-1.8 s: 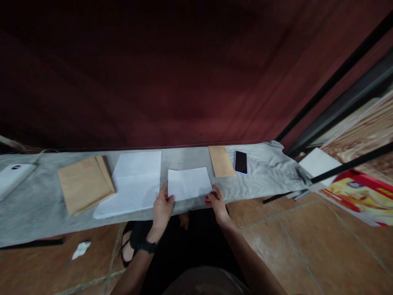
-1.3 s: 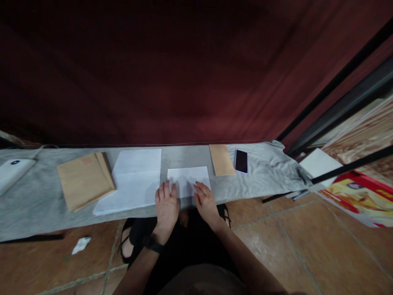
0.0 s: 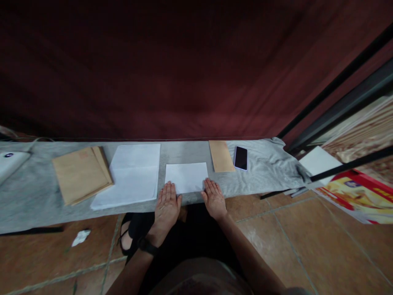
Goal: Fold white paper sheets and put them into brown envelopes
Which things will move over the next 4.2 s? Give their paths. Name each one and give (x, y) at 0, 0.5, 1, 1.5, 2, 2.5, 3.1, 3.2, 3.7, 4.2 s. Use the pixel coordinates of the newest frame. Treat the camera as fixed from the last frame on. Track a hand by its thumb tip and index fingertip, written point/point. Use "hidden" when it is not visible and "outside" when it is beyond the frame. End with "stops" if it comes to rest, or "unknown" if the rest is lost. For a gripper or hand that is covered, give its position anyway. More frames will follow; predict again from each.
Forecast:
folded white paper sheet: (187, 178) (186, 178) (187, 177) (187, 178) (186, 178) (186, 178) (186, 178) (187, 177) (186, 168) (185, 183)
left hand: (179, 197)/(174, 185) (187, 190)/(190, 176) (186, 187)/(185, 176) (178, 185)/(173, 175) (188, 179)/(188, 169) (181, 179)/(177, 168) (181, 180)/(175, 170) (181, 180)/(175, 170) (165, 184)/(159, 171) (181, 205)/(185, 193)
right hand: (202, 193)/(203, 182) (187, 185)/(187, 175) (189, 184)/(189, 175) (200, 182)/(202, 173) (189, 175)/(189, 169) (200, 177)/(203, 169) (205, 180)/(207, 178) (205, 179)/(206, 179) (200, 175)/(194, 172) (194, 200)/(191, 200)

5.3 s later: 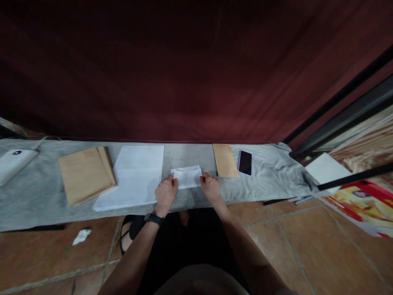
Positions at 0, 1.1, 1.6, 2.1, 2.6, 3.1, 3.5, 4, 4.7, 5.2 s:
left hand: (175, 180)/(173, 181) (175, 177)/(170, 177) (193, 184)/(192, 173) (193, 190)/(188, 176) (189, 188)/(188, 176) (186, 184)/(186, 173) (183, 182)/(180, 171) (182, 181)/(176, 171) (180, 182)/(174, 172) (176, 184)/(172, 173)
right hand: (202, 178)/(203, 178) (190, 179)/(190, 171) (191, 184)/(189, 173) (195, 182)/(195, 171) (195, 180)/(194, 171) (188, 181)/(185, 173) (191, 179)/(192, 169) (200, 178)/(201, 168) (197, 189)/(199, 177) (198, 189)/(202, 178)

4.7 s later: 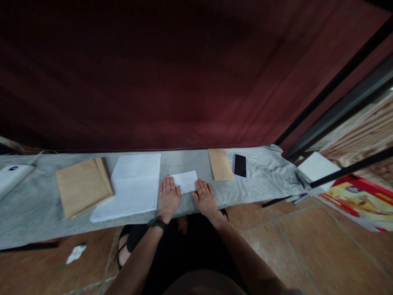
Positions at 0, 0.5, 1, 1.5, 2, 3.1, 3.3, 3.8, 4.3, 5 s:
folded white paper sheet: (184, 183) (183, 183) (181, 186) (190, 174) (189, 186) (187, 184) stops
left hand: (178, 188)/(171, 178) (174, 190)/(169, 180) (173, 189)/(168, 180) (172, 185)/(172, 180) (173, 191)/(169, 177) (184, 207)/(183, 193) (184, 206)/(180, 193) (181, 206)/(175, 193) (181, 206)/(175, 193) (186, 199)/(186, 187)
right hand: (194, 194)/(196, 182) (195, 193)/(198, 182) (195, 194)/(198, 182) (193, 184)/(187, 184) (191, 194)/(189, 201) (185, 201)/(184, 191) (189, 201)/(189, 189) (197, 200)/(198, 188) (199, 200)/(200, 188) (188, 196)/(187, 186)

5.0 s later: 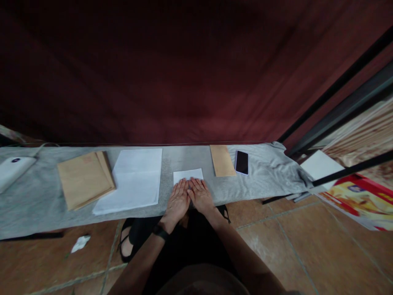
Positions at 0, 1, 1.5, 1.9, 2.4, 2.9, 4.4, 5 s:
left hand: (187, 195)/(188, 183) (182, 195)/(178, 182) (188, 191)/(186, 179) (187, 189)/(187, 178) (187, 189)/(184, 178) (187, 189)/(184, 177) (184, 189)/(180, 178) (185, 187)/(186, 176)
right hand: (189, 191)/(188, 182) (199, 191)/(201, 180) (194, 187)/(194, 177) (190, 186)/(189, 178) (195, 184)/(196, 176) (197, 183)/(199, 176) (187, 183)/(186, 176) (190, 182)/(188, 174)

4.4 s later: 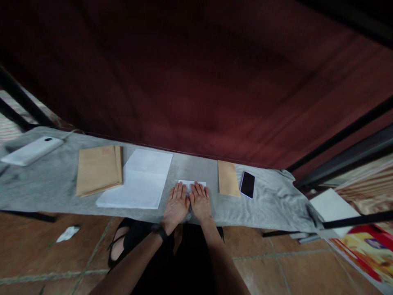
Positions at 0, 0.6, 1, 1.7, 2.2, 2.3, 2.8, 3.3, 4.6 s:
right hand: (191, 194)/(191, 186) (194, 193)/(194, 185) (198, 192)/(200, 184) (201, 192)/(204, 185) (191, 194)/(192, 186) (192, 194)/(192, 185) (194, 193)/(195, 184) (197, 192)/(202, 184) (203, 195)/(205, 185)

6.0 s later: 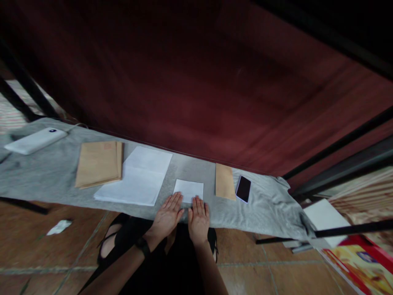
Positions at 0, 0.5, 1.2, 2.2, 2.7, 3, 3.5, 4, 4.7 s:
folded white paper sheet: (189, 191) (188, 192) (188, 192) (196, 193) (189, 196) stops
left hand: (182, 211)/(183, 198) (177, 208)/(176, 197) (174, 197)/(175, 190) (188, 203)/(185, 193) (173, 199)/(176, 182) (172, 197)/(176, 182) (186, 207)/(189, 199) (189, 217)/(188, 201) (183, 213)/(179, 198)
right hand: (191, 210)/(193, 199) (195, 212)/(199, 200) (195, 212)/(199, 200) (200, 203)/(196, 201) (204, 210)/(208, 200) (194, 212)/(191, 203) (189, 216)/(187, 204) (191, 217)/(190, 204) (197, 216)/(200, 204)

